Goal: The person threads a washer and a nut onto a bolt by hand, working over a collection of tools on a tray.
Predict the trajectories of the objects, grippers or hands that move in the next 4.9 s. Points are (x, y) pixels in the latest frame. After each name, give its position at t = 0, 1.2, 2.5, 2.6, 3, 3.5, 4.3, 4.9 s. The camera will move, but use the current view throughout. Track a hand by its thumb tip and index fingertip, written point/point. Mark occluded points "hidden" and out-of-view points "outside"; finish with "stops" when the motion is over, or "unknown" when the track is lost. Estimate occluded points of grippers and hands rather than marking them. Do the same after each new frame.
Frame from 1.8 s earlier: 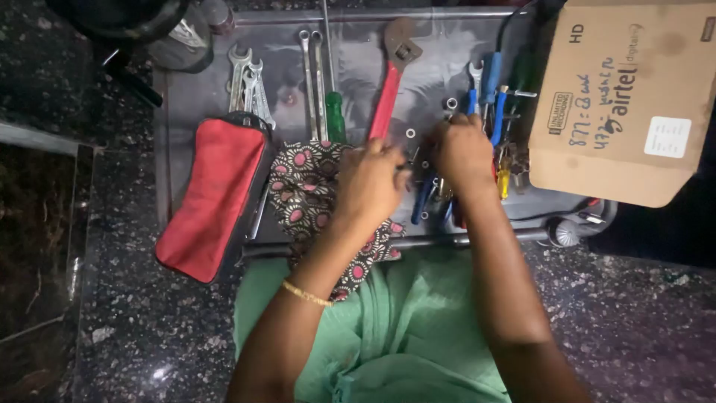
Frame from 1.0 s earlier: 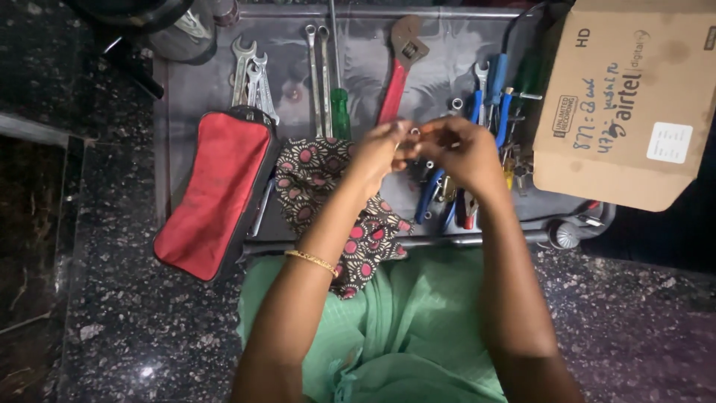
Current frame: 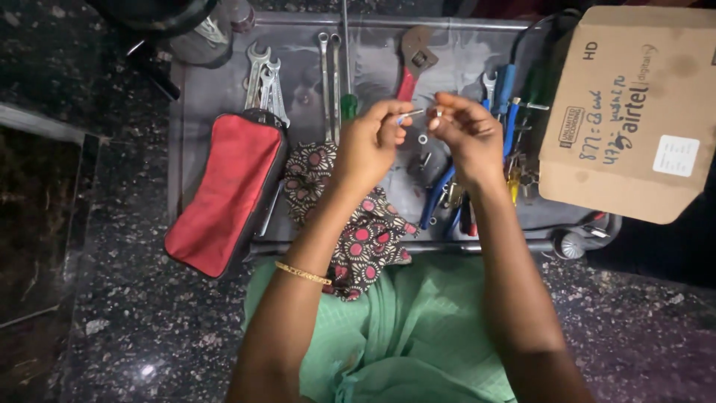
small silver nut: (439, 113) hidden (424, 121) (423, 121) (417, 123) (421, 121) (420, 122) (431, 115)
left hand: (397, 116)/(407, 107) (400, 125)/(406, 119) (401, 120)/(407, 113) (403, 117)/(407, 111) (404, 120)/(406, 113) (402, 120)/(407, 113) (399, 118)/(405, 113) (411, 120)/(406, 121)
right hand: (434, 125)/(441, 99) (417, 129)/(420, 126) (429, 120)/(425, 111) (429, 119)/(431, 109) (423, 127)/(421, 113) (424, 127)/(423, 112) (425, 121)/(423, 113) (430, 120)/(430, 107)

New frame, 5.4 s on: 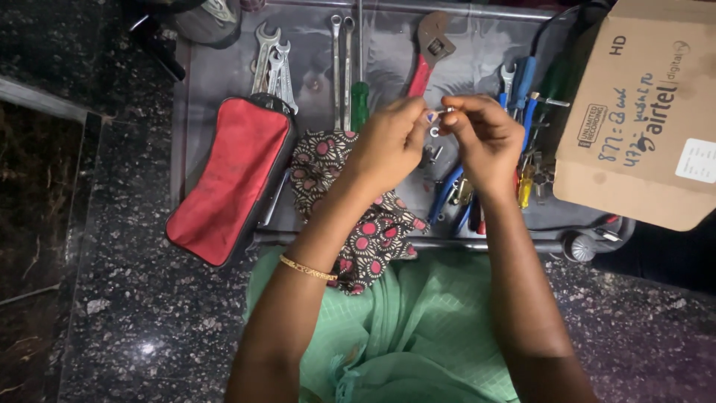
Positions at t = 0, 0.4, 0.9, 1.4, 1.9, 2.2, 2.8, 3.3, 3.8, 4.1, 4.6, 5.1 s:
left hand: (426, 115)/(421, 116) (426, 118)/(420, 117) (427, 120)/(421, 119) (421, 129)/(423, 119) (425, 121)/(424, 116) (425, 120)/(420, 120) (424, 120)/(422, 119) (425, 127)/(427, 117) (427, 117)/(423, 121) stops
right hand: (448, 115)/(449, 102) (447, 123)/(451, 107) (446, 121)/(452, 101) (449, 119)/(440, 116) (445, 120)/(440, 109) (446, 122)/(460, 85) (446, 124)/(447, 106) (457, 109)/(450, 127) (442, 122)/(445, 107) stops

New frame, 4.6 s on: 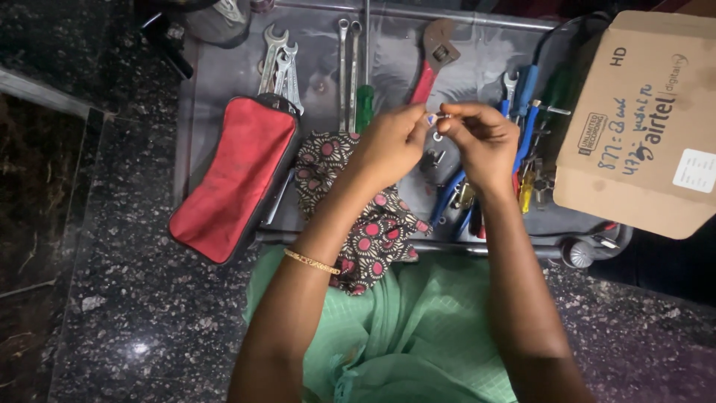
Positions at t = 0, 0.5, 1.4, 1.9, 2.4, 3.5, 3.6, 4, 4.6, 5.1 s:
long thin silver bolt: (437, 118) (437, 117) (427, 117) (437, 122) (438, 122) (423, 166) (421, 166) hidden hidden hidden
small silver nut: (446, 116) (446, 116) (461, 111) (449, 120) (449, 121) (443, 172) stops
left hand: (426, 118)/(423, 120) (426, 121)/(425, 124) (418, 119)/(414, 123) (428, 122)/(421, 129) (430, 123)/(423, 128) (409, 171)/(411, 172) (405, 174)/(409, 172) (408, 170)/(411, 167) (418, 166)/(422, 164) (425, 157)/(421, 157)
right hand: (444, 122)/(448, 107) (444, 122)/(447, 107) (466, 113)/(461, 105) (455, 128)/(458, 102) (451, 127)/(451, 111) (452, 157)/(451, 149) (454, 158)/(462, 155) (464, 177)/(470, 171) (477, 176)/(479, 173) (464, 179)/(471, 169)

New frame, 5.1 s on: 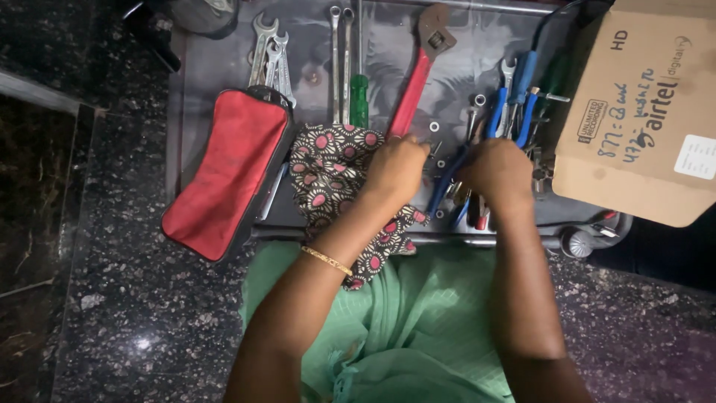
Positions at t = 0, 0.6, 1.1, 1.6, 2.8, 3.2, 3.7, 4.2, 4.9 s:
short metal bolt: hidden (430, 151) (428, 128) (430, 123) (440, 123) (443, 121) (436, 116) (438, 115) (426, 110)
small silver hex nut: (440, 213) (440, 213) hidden hidden (450, 124) (448, 121) (445, 117) (446, 117) hidden
left hand: (423, 150)/(419, 150) (435, 154)/(440, 147) (435, 134)/(436, 123) (425, 123)/(428, 115) (433, 116)/(437, 111) (436, 118)/(440, 113) (427, 110)/(431, 105) (430, 112)/(433, 106) (418, 105)/(420, 99)
right hand: (463, 171)/(471, 162) (459, 158)/(465, 150) (441, 212)/(448, 202) (452, 200)/(456, 197) (448, 132)/(455, 122) (458, 112)/(448, 138) (444, 123)/(444, 107) (451, 118)/(451, 107) (431, 110)/(429, 107)

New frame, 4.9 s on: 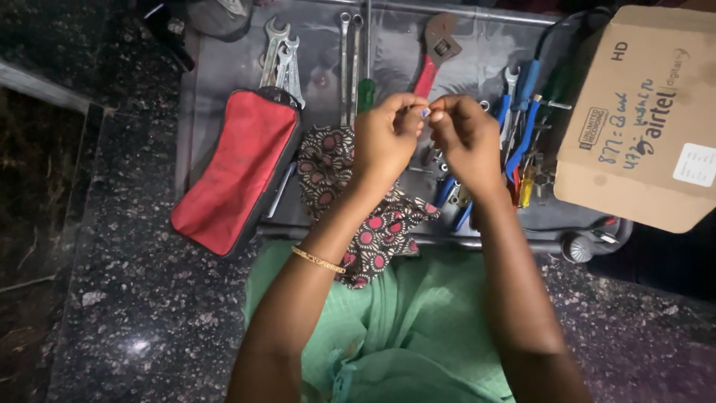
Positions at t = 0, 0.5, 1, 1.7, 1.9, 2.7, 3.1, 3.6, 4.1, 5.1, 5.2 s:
short metal bolt: (430, 113) (434, 113) (431, 116) (439, 114) (441, 112) (440, 114) (445, 120) (442, 117) (441, 109) (432, 122) (432, 122)
left hand: (422, 108)/(424, 102) (424, 109)/(423, 101) (420, 111)/(423, 108) (425, 109)/(427, 105) (428, 109)/(428, 107) (429, 108)/(428, 105) (436, 115)/(429, 115) (431, 113)/(428, 118) (432, 106)/(429, 105) (441, 109)/(435, 111) (439, 111)/(433, 111)
right hand: (435, 114)/(433, 110) (447, 107)/(433, 119) (438, 125)/(441, 107) (450, 125)/(450, 103) (462, 110)/(453, 97) (450, 122)/(453, 108) (463, 101)/(451, 133) (449, 122)/(444, 121) (457, 112)/(449, 111) (453, 107)/(445, 120) (449, 111)/(444, 113)

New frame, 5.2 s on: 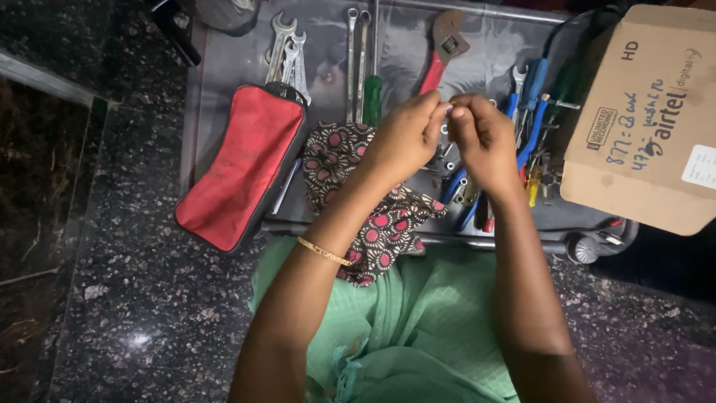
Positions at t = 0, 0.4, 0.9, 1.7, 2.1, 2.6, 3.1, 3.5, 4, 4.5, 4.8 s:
long thin silver bolt: (430, 169) (430, 169) (430, 169) (430, 169) (430, 144) (430, 110) (442, 97) (444, 97) (445, 106) (451, 106) (449, 111)
small silver hex nut: (448, 118) (446, 123) (447, 114) (461, 114) (458, 111) (463, 105) (469, 91) (459, 96) (459, 101) (459, 105) (457, 112)
left hand: (446, 107)/(439, 107) (426, 112)/(425, 129) (425, 105)/(424, 117) (407, 168)/(409, 168) (411, 150)/(414, 150) (421, 110)/(425, 101) (430, 99)/(436, 89) (431, 98)/(436, 88) (437, 101)/(442, 91) (441, 106)/(439, 94) (447, 114)/(445, 103)
right hand: (456, 108)/(450, 109) (443, 137)/(439, 112) (457, 121)/(458, 97) (460, 118)/(462, 106) (458, 121)/(456, 104) (468, 112)/(465, 99) (473, 96)/(470, 81) (459, 103)/(457, 85) (460, 102)/(452, 114) (460, 115)/(464, 100) (470, 101)/(463, 115)

